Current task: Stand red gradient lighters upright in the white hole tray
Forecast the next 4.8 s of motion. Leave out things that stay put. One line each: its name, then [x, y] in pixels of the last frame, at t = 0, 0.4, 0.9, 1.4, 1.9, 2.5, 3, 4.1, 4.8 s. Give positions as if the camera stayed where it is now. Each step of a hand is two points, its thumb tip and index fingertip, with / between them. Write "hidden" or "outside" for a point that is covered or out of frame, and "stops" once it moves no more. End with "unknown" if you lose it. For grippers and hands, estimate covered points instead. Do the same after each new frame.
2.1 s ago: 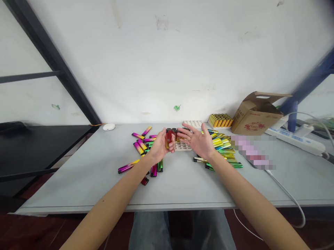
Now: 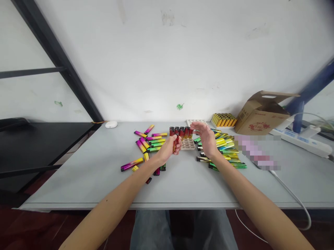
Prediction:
red gradient lighter: [175, 144] [177, 144] [180, 144] [182, 140] [189, 132] stops
red gradient lighter: [148, 180] [148, 180] [148, 180] [148, 180] [148, 180] [148, 180] [148, 180] [145, 175] [151, 164]
left hand: [178, 137]/[179, 143] [178, 135]/[181, 144] [183, 136]/[184, 140] [189, 143]/[191, 141] [186, 143]/[184, 140] [186, 141]/[185, 148] [172, 134]/[172, 137] [148, 185]/[147, 175] [153, 168]/[152, 166]
right hand: [207, 125]/[193, 125] [205, 125]/[193, 125] [196, 129]/[188, 128] [186, 137]/[183, 132] [194, 129]/[194, 125] [190, 134]/[189, 130] [191, 133]/[189, 130] [192, 133]/[189, 129] [198, 130]/[191, 128]

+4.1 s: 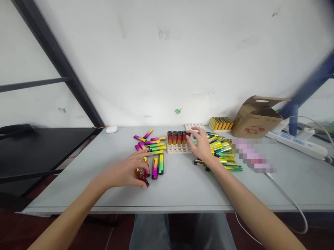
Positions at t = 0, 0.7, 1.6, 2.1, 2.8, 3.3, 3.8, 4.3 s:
red gradient lighter: [141, 178] [147, 167] [165, 141] [164, 143] [165, 142] [166, 143] [167, 146] [168, 147]
left hand: [146, 188]/[145, 179] [150, 171]/[150, 169] [165, 132]/[166, 143] [165, 134]/[166, 143] [165, 135]/[166, 140] [167, 139]/[168, 141] [168, 139]/[168, 144] [168, 138]/[169, 145]
right hand: [188, 137]/[186, 133] [193, 134]/[187, 132] [190, 136]/[190, 128] [187, 141]/[188, 134] [190, 136]/[191, 128] [190, 136]/[191, 128] [188, 137]/[189, 130] [188, 137]/[189, 130]

